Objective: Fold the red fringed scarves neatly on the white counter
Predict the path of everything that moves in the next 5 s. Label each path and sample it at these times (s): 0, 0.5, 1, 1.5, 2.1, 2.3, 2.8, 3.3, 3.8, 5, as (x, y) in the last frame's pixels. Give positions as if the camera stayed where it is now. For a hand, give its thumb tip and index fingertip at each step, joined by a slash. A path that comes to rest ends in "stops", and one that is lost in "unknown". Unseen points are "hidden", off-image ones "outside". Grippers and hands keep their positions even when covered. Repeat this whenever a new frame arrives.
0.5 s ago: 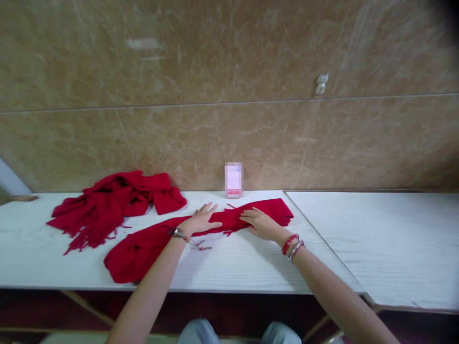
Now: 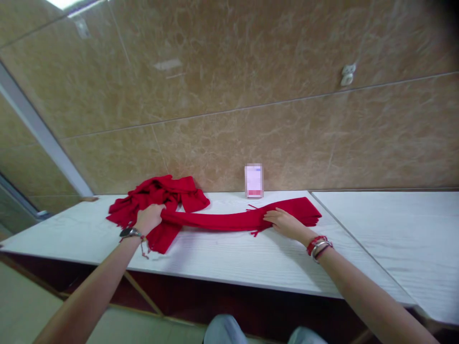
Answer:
red fringed scarf: (215, 223) (229, 217) (222, 213) (216, 214) stops
right hand: (273, 223)/(261, 221) (275, 220)/(266, 218) (279, 217)/(271, 214) (280, 214)/(273, 213) (281, 219)/(273, 215) (280, 218)/(271, 216) (278, 214)/(272, 212) (278, 213)/(271, 210) (279, 213)/(272, 211) (273, 216)/(267, 214)

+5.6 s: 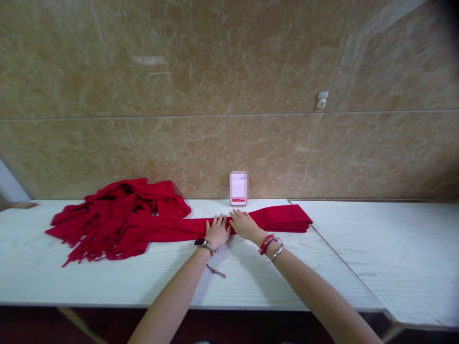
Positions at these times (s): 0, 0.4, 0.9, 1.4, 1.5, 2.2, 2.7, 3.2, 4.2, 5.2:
red fringed scarf: (195, 227) (195, 228) (195, 228) (196, 225) (197, 225) (208, 225) (206, 225) (203, 227) (200, 228) (209, 227)
left hand: (230, 227)/(228, 219) (229, 227)/(227, 218) (238, 232)/(237, 219) (218, 227)/(233, 222) (217, 227)/(230, 220) (253, 220)/(256, 219) (245, 225)/(253, 215) (240, 228)/(250, 217) (236, 231)/(237, 220) (191, 228)/(201, 223)
right hand: (232, 223)/(230, 216) (256, 222)/(251, 215) (278, 215)/(273, 207) (267, 226)/(258, 221) (266, 224)/(259, 221) (265, 226)/(260, 220) (267, 223)/(261, 220) (266, 224)/(257, 217) (257, 228)/(248, 222) (250, 233)/(239, 226)

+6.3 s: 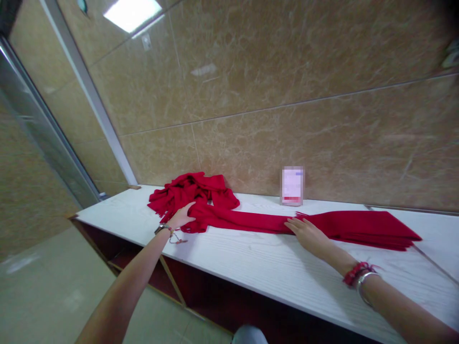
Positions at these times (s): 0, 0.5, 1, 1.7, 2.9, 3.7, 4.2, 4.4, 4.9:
red fringed scarf: (251, 222) (252, 222) (252, 220) (252, 222) (252, 223) (249, 223) (260, 222) (263, 222) (247, 219)
left hand: (197, 218)/(198, 202) (200, 220)/(202, 203) (181, 193)/(184, 190) (182, 196)/(182, 187) (187, 218)/(195, 208) (204, 228)/(220, 222) (255, 228)/(259, 219) (252, 226)/(257, 219) (286, 222)/(285, 214)
right hand: (300, 233)/(284, 225) (261, 229)/(254, 224) (262, 227)/(254, 226) (264, 226)/(257, 226) (267, 226)/(256, 222) (267, 234)/(255, 227) (282, 232)/(275, 223) (298, 229)/(289, 224) (305, 229)/(298, 219)

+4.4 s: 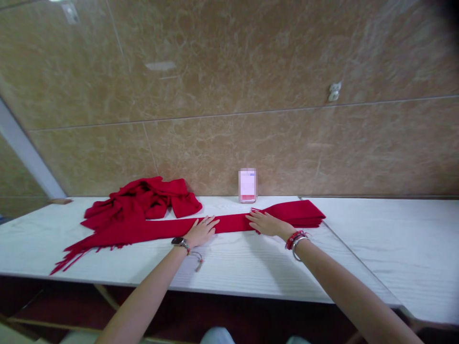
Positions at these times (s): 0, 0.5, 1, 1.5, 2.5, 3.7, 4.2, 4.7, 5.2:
red fringed scarf: (224, 224) (209, 224) (210, 221) (207, 222) (208, 223) (202, 224) (199, 226) (197, 225) (243, 195)
left hand: (214, 230)/(219, 221) (243, 221)/(243, 213) (244, 226)/(255, 219) (239, 221)/(252, 212) (246, 218)/(248, 216) unknown
right hand: (253, 225)/(246, 222) (258, 224)/(253, 216) (273, 225)/(264, 220) (268, 219)/(259, 217) (261, 214)/(261, 216) (250, 225)/(246, 224) (244, 226)/(244, 228) (245, 223)/(243, 224) (276, 185)/(263, 179)

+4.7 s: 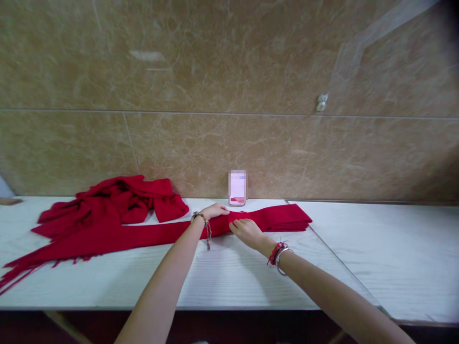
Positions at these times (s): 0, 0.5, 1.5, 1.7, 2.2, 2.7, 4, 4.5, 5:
red fringed scarf: (183, 231) (235, 198) (224, 224) stops
left hand: (232, 215)/(228, 216) (258, 176)/(257, 180) (276, 215)/(280, 209) (270, 209)/(278, 204) (279, 219)/(281, 213) (273, 217)/(277, 214) (290, 218)/(287, 209) (266, 217)/(285, 211) (276, 227)/(286, 215)
right hand: (235, 229)/(232, 229) (268, 189)/(255, 183) (312, 214)/(300, 205) (311, 211)/(301, 206) (314, 215)/(301, 208) (313, 216)/(301, 210) (303, 212)/(296, 212) (309, 220)/(296, 213) (308, 220)/(296, 212)

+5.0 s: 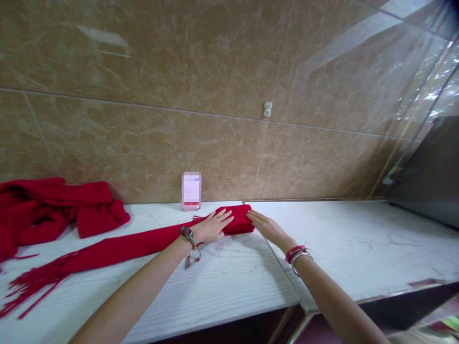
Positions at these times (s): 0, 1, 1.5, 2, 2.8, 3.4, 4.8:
red fringed scarf: (164, 239) (164, 240) (181, 236) (169, 239) (177, 237) (181, 234) (168, 237)
left hand: (223, 233)/(234, 219) (227, 210)/(227, 202) (181, 249)/(187, 226) (155, 241)/(164, 238) (144, 254)/(172, 236) (178, 247)/(187, 239) (209, 239)/(207, 224)
right hand: (254, 223)/(245, 216) (236, 212)/(234, 205) unknown

